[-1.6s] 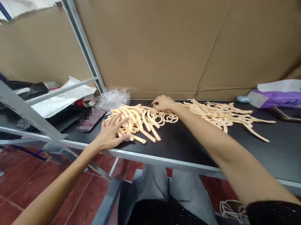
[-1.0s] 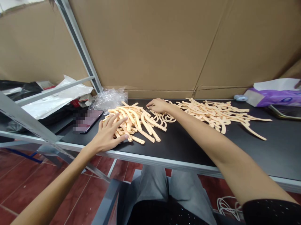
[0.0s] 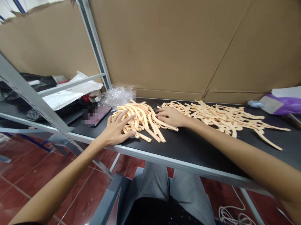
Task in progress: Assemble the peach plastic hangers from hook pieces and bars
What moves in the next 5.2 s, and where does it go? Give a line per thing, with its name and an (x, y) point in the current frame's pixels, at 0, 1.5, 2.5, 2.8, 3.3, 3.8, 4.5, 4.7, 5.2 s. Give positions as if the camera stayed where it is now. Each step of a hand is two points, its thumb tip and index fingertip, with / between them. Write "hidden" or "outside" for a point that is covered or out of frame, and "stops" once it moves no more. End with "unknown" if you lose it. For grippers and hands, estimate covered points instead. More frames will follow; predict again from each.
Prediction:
pile of thick peach hanger bars: (140, 121) (140, 118) (140, 115) (140, 116) (139, 114) (140, 112) (135, 110) stops
pile of flat peach hanger arms: (225, 117) (225, 117) (225, 117) (225, 117) (225, 117) (225, 117) (233, 117) (235, 118) (246, 119)
left hand: (136, 132)/(134, 116) (133, 129)/(133, 115) (138, 121)/(138, 108) (138, 122)/(138, 109) (135, 118)/(137, 108) (154, 123)/(156, 113) (157, 120)/(156, 116) stops
right hand: (159, 117)/(154, 118) (157, 126)/(158, 126) (150, 109)/(151, 113) (151, 109)/(152, 111) (155, 131)/(157, 133) (176, 112)/(174, 113) (207, 110)/(203, 105) (210, 111)/(203, 106) (204, 112)/(199, 109)

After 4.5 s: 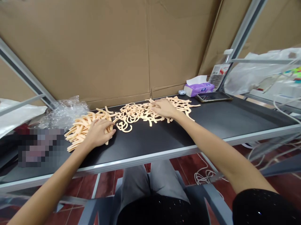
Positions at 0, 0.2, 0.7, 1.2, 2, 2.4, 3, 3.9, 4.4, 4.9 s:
pile of flat peach hanger arms: (168, 109) (170, 109) (176, 107) stops
left hand: (115, 130)/(115, 126) (115, 128)/(115, 125) (115, 128)/(116, 127) (112, 119)/(114, 121) (115, 137)/(118, 134) (120, 142)/(123, 140) (95, 112)/(99, 109) (133, 125)/(132, 125) (135, 125)/(133, 128) (131, 125)/(130, 125)
right hand: (154, 107)/(152, 104) (156, 108)/(152, 105) (153, 109)/(150, 108) (134, 124)/(134, 123) (140, 109)/(141, 113) (142, 108)/(143, 111) (144, 106)/(143, 109) (143, 102)/(145, 107) (138, 110)/(140, 114) (139, 131)/(139, 129)

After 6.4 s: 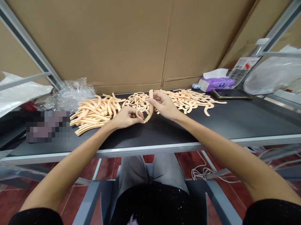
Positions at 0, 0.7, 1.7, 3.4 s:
peach plastic hanger hook: (140, 114) (141, 115) (138, 114) (137, 122)
curved peach hanger bar: (151, 108) (149, 106) (150, 107) (159, 127)
right hand: (146, 100)/(149, 99) (147, 108)/(147, 109) (145, 108)/(147, 108) unknown

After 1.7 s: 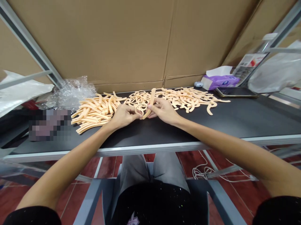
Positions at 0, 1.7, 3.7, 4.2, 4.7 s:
peach plastic hanger hook: (139, 112) (139, 120) stops
curved peach hanger bar: (151, 105) (161, 126) stops

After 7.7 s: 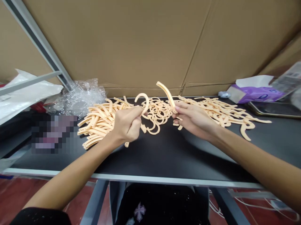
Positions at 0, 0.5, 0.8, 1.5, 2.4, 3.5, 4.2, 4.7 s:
peach plastic hanger hook: (143, 101) (140, 106) (135, 98) (147, 100) (156, 116) (157, 121) (150, 122) (144, 122)
curved peach hanger bar: (168, 95) (171, 97) (167, 103) (184, 109) (178, 122) (183, 117) (185, 116) (187, 117)
left hand: (138, 118)/(146, 121) (149, 120)/(150, 123) (147, 108)/(150, 104) (155, 118)/(154, 118) (159, 130)/(158, 130) (158, 129)/(161, 128) (156, 127)/(159, 125) (154, 125)/(158, 124)
right hand: (171, 109)/(172, 108) (173, 112)/(174, 116) (176, 112)/(171, 108) (187, 101)/(184, 106) (180, 113)/(184, 118) (178, 120)/(174, 120) (178, 119)/(175, 118) (181, 117)/(176, 118)

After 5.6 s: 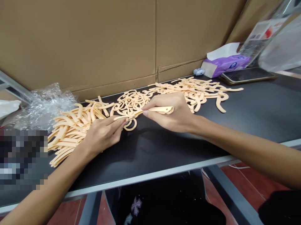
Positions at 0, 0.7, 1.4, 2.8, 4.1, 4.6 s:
peach plastic hanger hook: (122, 117) (117, 118) (106, 83) (98, 80) (117, 102) (97, 100)
curved peach hanger bar: hidden hidden (102, 146) (103, 139) (100, 151) (103, 143)
curved peach hanger bar: (153, 110) (154, 107) (140, 108) (113, 124) (141, 126) (128, 119)
left hand: (124, 124)/(128, 120) (125, 122)/(127, 122) (113, 109)/(118, 108) (104, 103)/(106, 101) (127, 118)/(121, 118) (116, 113)/(110, 116)
right hand: (147, 110)/(143, 116) (147, 109)/(147, 113) (149, 88)/(150, 94) (137, 129)/(134, 132) (158, 97)/(158, 101) (148, 107)/(147, 109)

